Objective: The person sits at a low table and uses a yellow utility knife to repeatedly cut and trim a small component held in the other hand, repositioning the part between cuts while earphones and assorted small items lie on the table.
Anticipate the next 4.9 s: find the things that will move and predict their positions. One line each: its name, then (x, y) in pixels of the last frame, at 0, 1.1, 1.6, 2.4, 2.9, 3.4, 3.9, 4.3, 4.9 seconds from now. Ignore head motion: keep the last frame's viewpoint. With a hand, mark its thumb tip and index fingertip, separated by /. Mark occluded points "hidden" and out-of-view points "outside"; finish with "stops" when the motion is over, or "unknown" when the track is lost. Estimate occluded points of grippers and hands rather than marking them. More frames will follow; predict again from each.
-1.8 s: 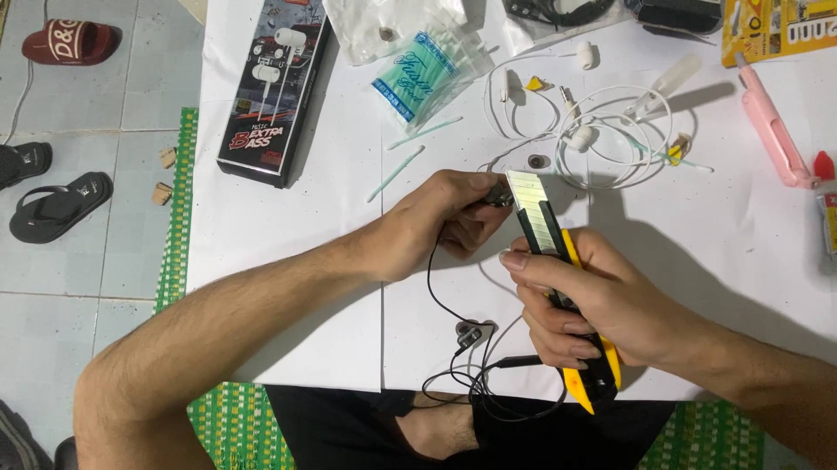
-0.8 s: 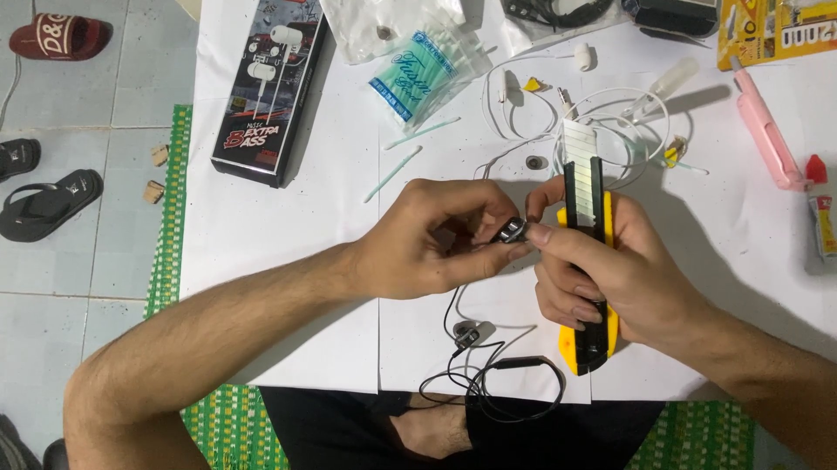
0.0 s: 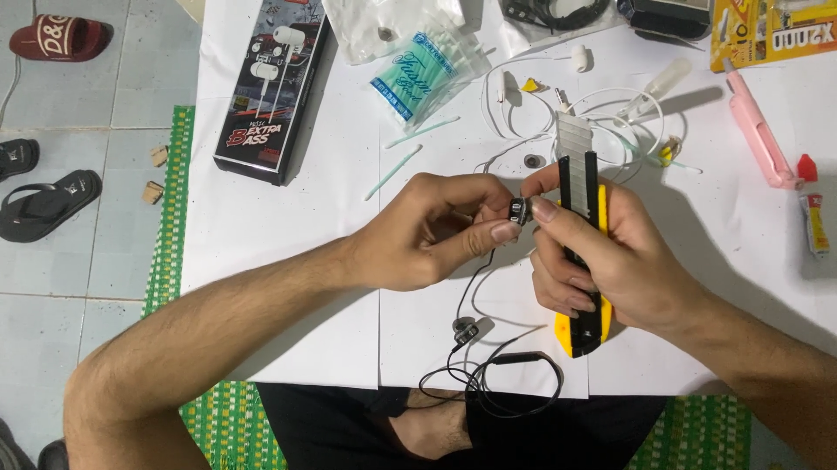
yellow and black utility knife: (581, 238) (579, 234) (553, 237) (357, 105) (405, 202) (410, 237) (410, 228) (406, 257) (435, 253)
black wired earphones: (519, 210) (501, 231) (477, 258) (498, 219) (521, 223) (558, 203) (540, 217) (543, 208) (543, 225)
left hand: (508, 240)/(503, 239) (521, 215)/(532, 186) (521, 212)/(533, 200) (286, 53)/(303, 3) (379, 141)/(471, 96) (456, 206)/(490, 220) (445, 173)/(502, 197) (451, 227)/(520, 178) (467, 272)/(524, 216)
right hand: (542, 213)/(520, 199) (530, 236)/(507, 205) (510, 270)/(503, 259) (526, 227)/(515, 214) (541, 215)/(522, 201) (568, 182)/(540, 182) (555, 240)/(526, 196) (560, 236)/(535, 180) (565, 254)/(543, 198)

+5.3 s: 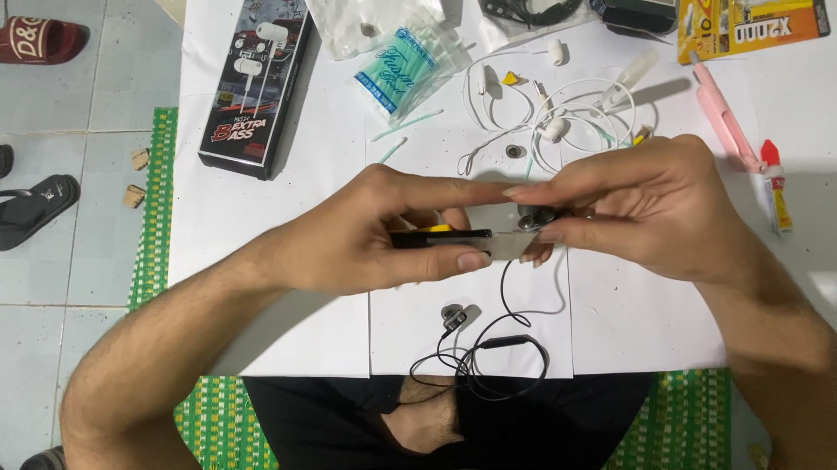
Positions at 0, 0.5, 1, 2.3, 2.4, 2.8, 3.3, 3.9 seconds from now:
black wired earphones: (535, 217) (537, 236) (534, 248) (535, 232) (536, 232) (529, 230) (521, 230) (512, 228)
left hand: (470, 269)/(510, 196) (459, 283)/(507, 225) (457, 293)/(508, 224) (459, 274)/(499, 216) (462, 272)/(502, 214) (466, 274)/(504, 218) (474, 269)/(509, 219) (467, 270)/(498, 233)
right hand: (552, 242)/(531, 193) (554, 259)/(537, 222) (547, 272)/(535, 234) (543, 259)/(536, 213) (543, 257)/(534, 213) (539, 255)/(534, 218) (533, 257)/(524, 227) (526, 250)/(523, 227)

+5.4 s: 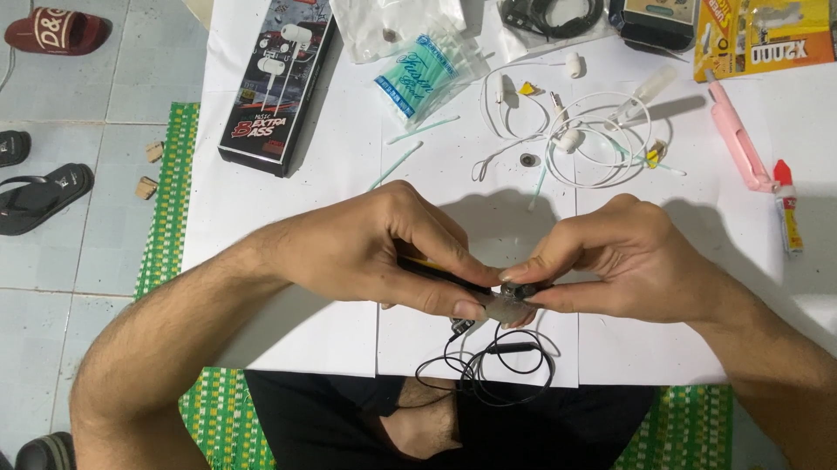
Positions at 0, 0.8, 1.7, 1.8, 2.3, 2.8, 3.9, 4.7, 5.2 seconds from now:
yellow and black utility knife: (428, 269) (426, 283) (426, 290) (426, 290) (420, 265) (427, 255) stops
black wired earphones: (517, 289) (514, 309) (517, 321) (517, 321) (518, 282) (521, 268) (519, 270) (513, 267) (512, 261)
left hand: (460, 319)/(491, 297) (453, 332)/(487, 316) (449, 346)/(484, 327) (449, 345)/(486, 328) (450, 313)/(489, 286) (459, 295)/(495, 267) (467, 297)/(499, 272) (471, 299)/(485, 280) (462, 304)/(483, 272)
right hand: (542, 308)/(535, 286) (543, 326)/(534, 302) (545, 341)/(536, 314) (546, 341)/(533, 315) (544, 311)/(540, 288) (543, 292)/(541, 267) (535, 295)/(532, 267) (524, 291)/(525, 264) (523, 285)/(524, 258)

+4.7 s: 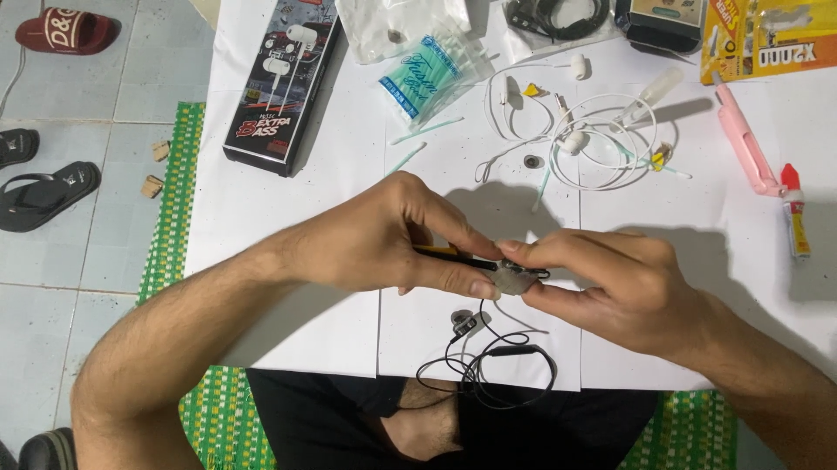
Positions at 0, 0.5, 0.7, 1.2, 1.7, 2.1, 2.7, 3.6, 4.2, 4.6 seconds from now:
yellow and black utility knife: (439, 253) (436, 253) (437, 258) (441, 262) (437, 265) (433, 271) (429, 273) (435, 267) stops
black wired earphones: (517, 268) (515, 262) (515, 263) (514, 265) (513, 273) (510, 283) (510, 288) (509, 278) stops
left hand: (475, 298)/(489, 280) (466, 304)/(486, 272) (472, 306)/(498, 269) (477, 305)/(502, 273) (471, 315)/(500, 284) (465, 324)/(493, 294) (458, 326)/(493, 297) (462, 317)/(488, 280) (468, 315)/(486, 283) (460, 311)/(488, 279)
right hand: (527, 292)/(529, 264) (526, 285)/(527, 258) (526, 283)/(531, 261) (525, 284)/(531, 261) (530, 292)/(530, 269) (538, 305)/(534, 278) (543, 314)/(539, 288) (531, 300)/(534, 276) stops

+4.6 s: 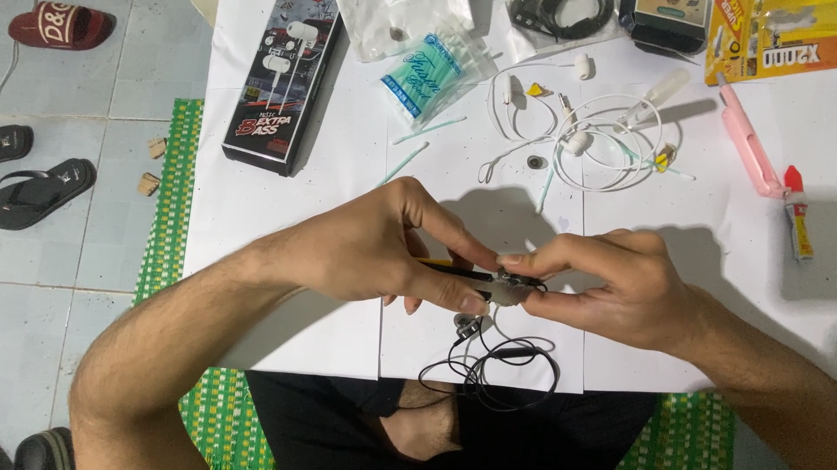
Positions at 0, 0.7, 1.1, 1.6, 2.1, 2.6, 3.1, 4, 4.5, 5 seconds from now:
yellow and black utility knife: (439, 268) (434, 278) (432, 279) (431, 280) (417, 250) (424, 226) (460, 189) (489, 209) (484, 180) (496, 178)
black wired earphones: (515, 279) (510, 296) (509, 298) (507, 299) (522, 254) (515, 222) (523, 204) (519, 197) (507, 155) (512, 174)
left hand: (462, 313)/(490, 281) (451, 325)/(485, 297) (451, 327)/(485, 300) (449, 329)/(480, 305) (455, 269)/(486, 253) (474, 201)/(489, 220) (479, 204)/(474, 118) (503, 214)/(515, 201) (493, 172)/(506, 156) (501, 191)/(514, 169)
right hand: (528, 302)/(533, 276) (536, 322)/(535, 293) (540, 321)/(541, 299) (535, 325)/(534, 298) (533, 289)/(539, 250) (531, 256)/(524, 206) (538, 233)/(527, 182) (533, 219)/(524, 188) (559, 194)/(558, 205) (524, 241)/(499, 216)

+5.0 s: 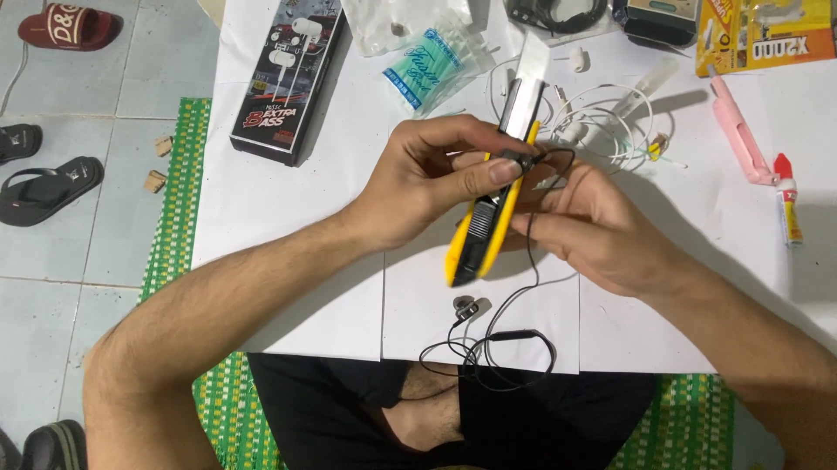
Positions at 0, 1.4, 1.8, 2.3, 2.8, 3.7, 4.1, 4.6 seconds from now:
yellow and black utility knife: (500, 167) (563, 166) (576, 169) (571, 173) (583, 178) (550, 233) stops
black wired earphones: (515, 162) (511, 177) (539, 210) (536, 218) (516, 158) (499, 143) stops
left hand: (504, 179)/(517, 157) (492, 180)/(498, 182) (522, 213)/(521, 234) (518, 223)/(517, 245) (494, 167)/(497, 205) (487, 148)/(496, 187) (489, 151)/(503, 182) (490, 152)/(506, 187)
right hand: (527, 231)/(503, 206) (540, 194)/(539, 161) (550, 200)/(550, 189) (542, 200)/(545, 191) (562, 182)/(559, 184) (529, 231)/(534, 230) (529, 232)/(531, 227) (528, 227)/(527, 223)

